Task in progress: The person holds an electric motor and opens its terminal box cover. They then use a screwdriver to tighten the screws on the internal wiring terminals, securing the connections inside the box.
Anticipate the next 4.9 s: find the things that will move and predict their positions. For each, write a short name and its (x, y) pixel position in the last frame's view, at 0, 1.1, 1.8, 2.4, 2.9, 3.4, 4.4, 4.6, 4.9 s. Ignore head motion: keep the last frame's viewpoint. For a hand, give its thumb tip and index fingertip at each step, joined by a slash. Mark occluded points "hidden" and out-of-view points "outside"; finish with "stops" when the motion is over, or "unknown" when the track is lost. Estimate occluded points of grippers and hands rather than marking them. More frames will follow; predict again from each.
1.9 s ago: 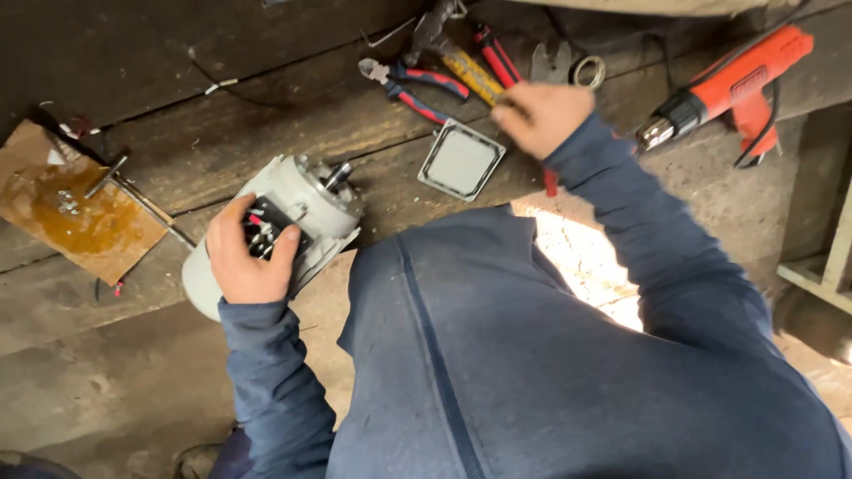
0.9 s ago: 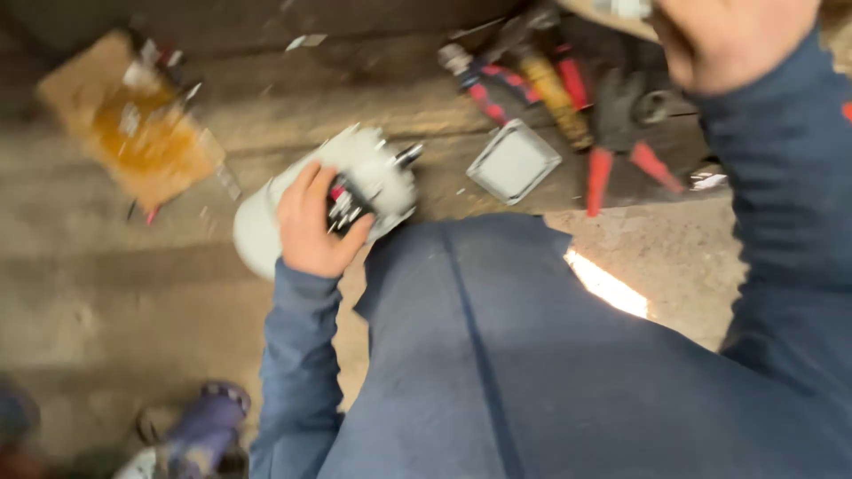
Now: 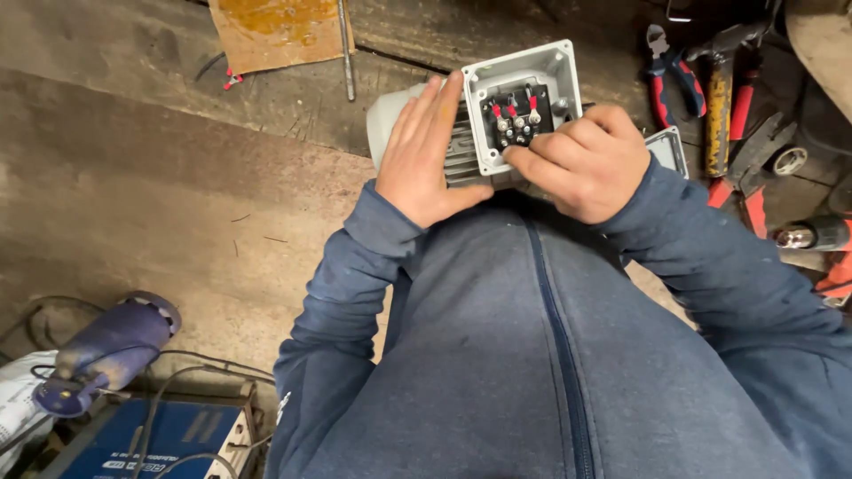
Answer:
light gray electric motor: (466, 140) (458, 127) (456, 122) (460, 125) (459, 127) (484, 124) (483, 148) stops
square gray terminal box housing: (523, 106) (521, 127) (522, 132) (519, 131) (515, 132) (513, 122) (521, 104) (523, 104) (521, 122)
left hand: (483, 189)/(451, 75) (484, 187)/(470, 73) (488, 183)/(480, 82) (484, 185)/(477, 86) (480, 185)/(473, 85) (481, 182)/(473, 80) (484, 174)/(467, 61) (485, 173)/(466, 68) (463, 151)/(460, 66)
right hand: (541, 171)/(511, 152) (586, 93)/(548, 52) (606, 104)/(560, 65) (593, 97)/(554, 59) (644, 81)/(543, 72) (737, 78)/(672, 69) (597, 127)/(585, 95) (602, 131)/(591, 97) (533, 210)/(552, 178)

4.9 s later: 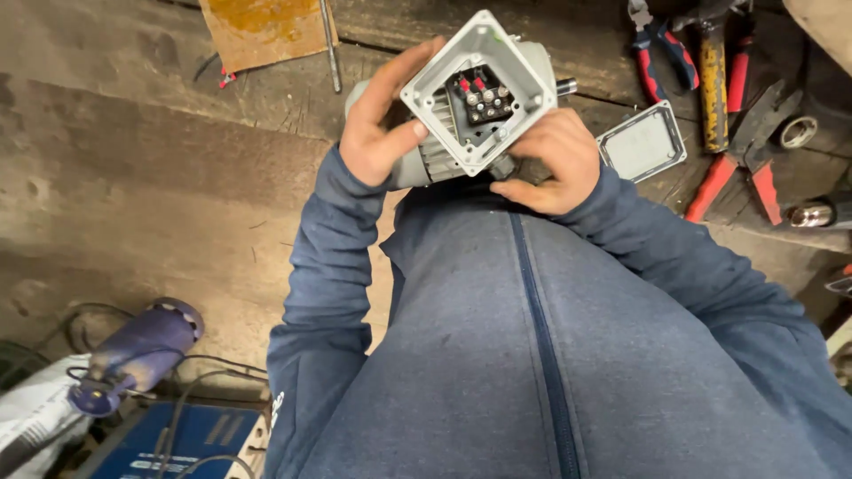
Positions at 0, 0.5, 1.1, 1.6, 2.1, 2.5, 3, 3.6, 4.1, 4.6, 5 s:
light gray electric motor: (450, 120) (420, 118) stops
left hand: (425, 126)/(413, 42) (423, 54)/(451, 21) (420, 68)/(448, 40) (410, 75)/(436, 35) (441, 77)/(429, 38) (440, 75)/(431, 52) stops
right hand: (500, 182)/(513, 147) (483, 175)/(476, 164) (592, 101)/(577, 104) (517, 35)/(493, 19) (516, 37)/(490, 34) (513, 38)/(491, 40) (518, 27)/(491, 38) stops

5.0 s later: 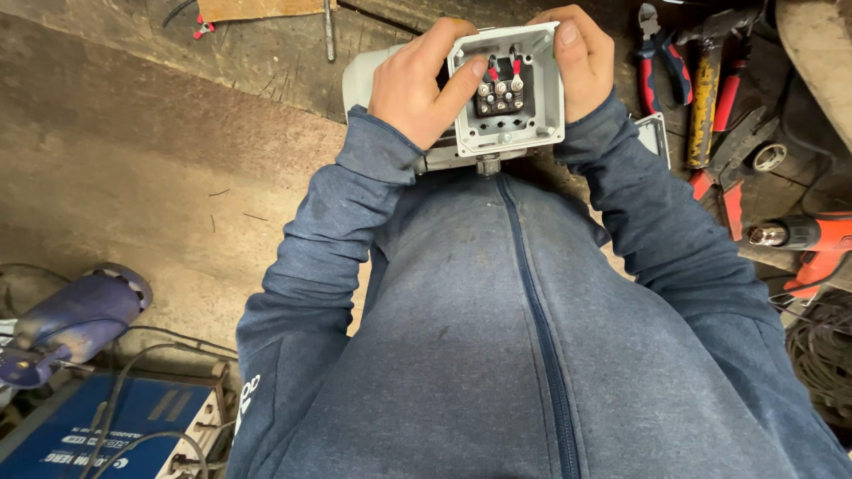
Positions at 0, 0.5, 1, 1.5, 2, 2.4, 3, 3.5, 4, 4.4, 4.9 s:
square gray terminal box housing: (506, 89) (506, 94) (506, 93) (519, 98) (508, 88) (527, 94) (512, 95) (509, 99) (510, 99) (510, 103) (519, 82)
left hand: (480, 64)/(469, 35) (477, 56)/(472, 34) (482, 35)/(483, 27) (485, 44)/(485, 40) (538, 19)/(540, 5) (591, 56)/(606, 19) (465, 142)/(476, 38) (466, 152)/(473, 25) (467, 111)/(491, 23) (469, 112)/(491, 32) (454, 96)/(461, 67)
right hand: (567, 28)/(534, 31) (567, 39)/(532, 33) (575, 41)/(536, 36) (572, 24)/(536, 42) (583, 75)/(564, 54) (572, 117)/(579, 59) (560, 113)/(565, 59) (556, 126)/(568, 59) (552, 132)/(569, 58) (554, 135)/(569, 58) (580, 45)/(573, 17)

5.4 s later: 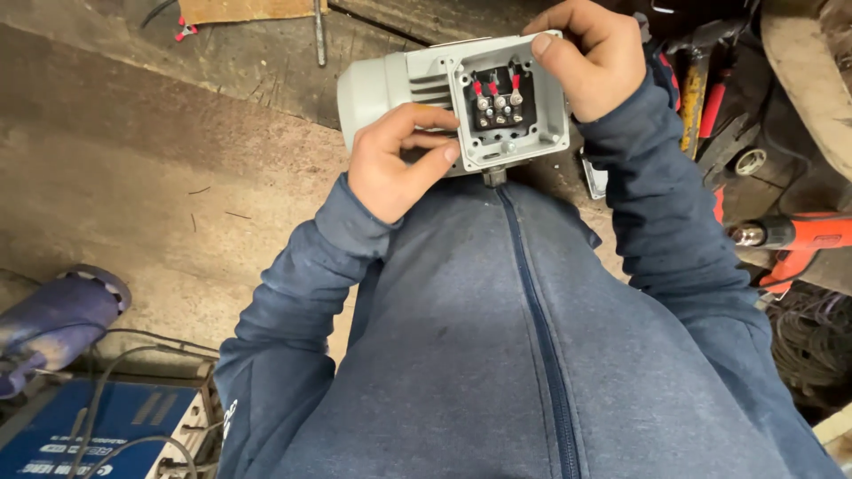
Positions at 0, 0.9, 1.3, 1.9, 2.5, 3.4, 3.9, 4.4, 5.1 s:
light gray electric motor: (446, 109) (450, 109) (455, 113) (461, 117) (456, 116) (440, 92) (481, 52) (504, 41) (482, 29)
square gray terminal box housing: (507, 102) (508, 103) (509, 100) (508, 103) (503, 101) (441, 50) (518, 32) (529, 19) outside
left hand: (450, 146)/(450, 118) (478, 71)/(481, 41) (474, 84)/(475, 42) (462, 169)/(446, 47) (432, 149)/(414, 1) (382, 179)/(368, 139) (410, 101)/(391, 43) (483, 75)/outside (434, 161)/(402, 78)
right hand: (544, 40)/(533, 36) (537, 149)/(558, 63) (508, 166)/(550, 51) (521, 156)/(549, 55) (520, 170)/(555, 67) unknown

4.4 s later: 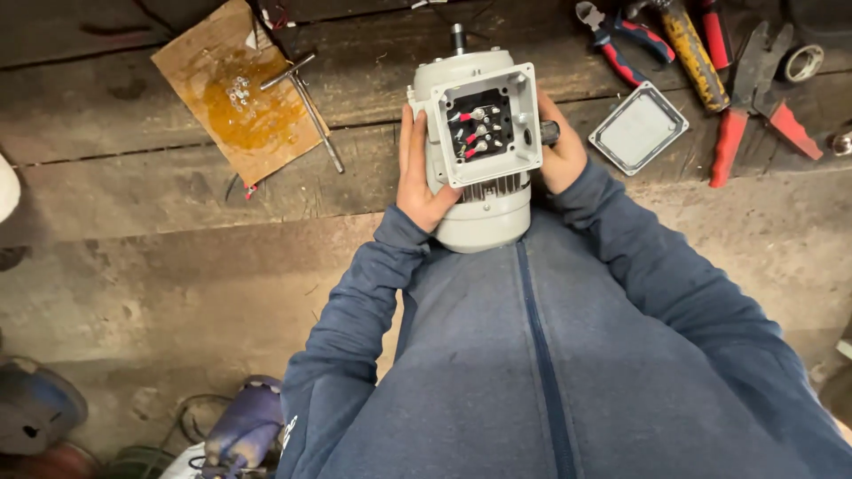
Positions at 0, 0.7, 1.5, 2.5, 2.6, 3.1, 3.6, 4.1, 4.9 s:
light gray electric motor: (473, 149) (460, 140) (456, 176) (481, 164) (471, 140) (503, 100) (538, 114) (493, 99) (472, 81)
square gray terminal box housing: (487, 125) (482, 103) (508, 155) (519, 211) (504, 190) (519, 150) (550, 154) (529, 130) (511, 113)
left hand: (464, 181)/(417, 112) (462, 247)/(414, 195) (377, 216)/(365, 177) (475, 65)/(495, 29) (463, 36)/outside (458, 149)/(431, 107) (480, 139)/(466, 86) (452, 113)/(438, 63) (427, 117)/(411, 67)
right hand: (521, 139)/(525, 86) (445, 13)/outside (546, 83)/(556, 86) (507, 249)/(498, 217) (501, 244)/(490, 215) (511, 218)/(495, 212) (499, 219)/(491, 214) (467, 202)/(471, 190) (463, 196)/(456, 193)

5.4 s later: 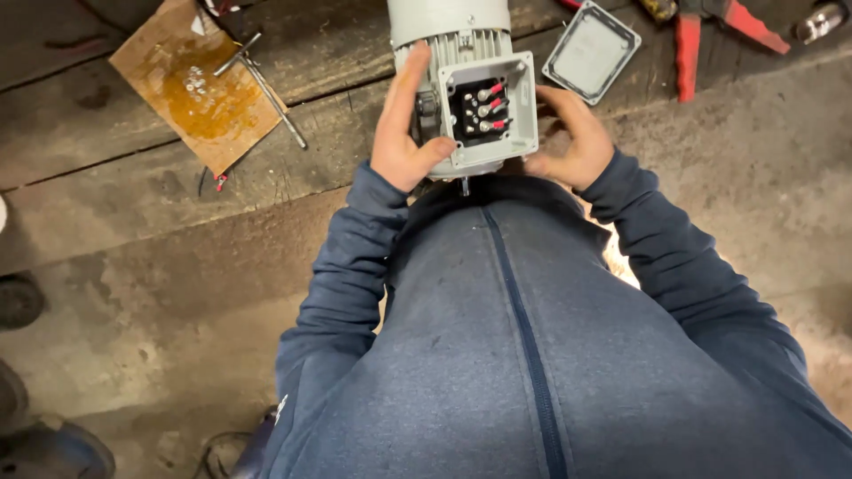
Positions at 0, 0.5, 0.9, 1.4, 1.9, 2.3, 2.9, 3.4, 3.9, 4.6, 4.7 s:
light gray electric motor: (457, 73) (471, 77) (474, 84) stops
square gray terminal box housing: (487, 110) (496, 122) (495, 130) (497, 128) (495, 148) (484, 136) (496, 134) (499, 136) (478, 152) (487, 138) (490, 139)
left hand: (452, 144)/(415, 53) (459, 122)/(450, 77) (460, 143)/(444, 101) (454, 172)/(440, 144) (505, 237)/(517, 205) (506, 255)/(533, 203) (496, 197)/(443, 91) (501, 197)/(453, 88) (459, 188)/(447, 76) (454, 138)/(443, 91) (453, 136)/(443, 93)
right hand: (527, 161)/(532, 96) (500, 181)/(538, 56) (516, 180)/(519, 59) (544, 140)/(513, 63) (497, 77)/(485, 62) (516, 93)/(488, 77) (538, 91)/(515, 74) (538, 97)/(514, 80) (543, 130)/(507, 83) (516, 183)/(500, 155) (515, 190)/(498, 159)

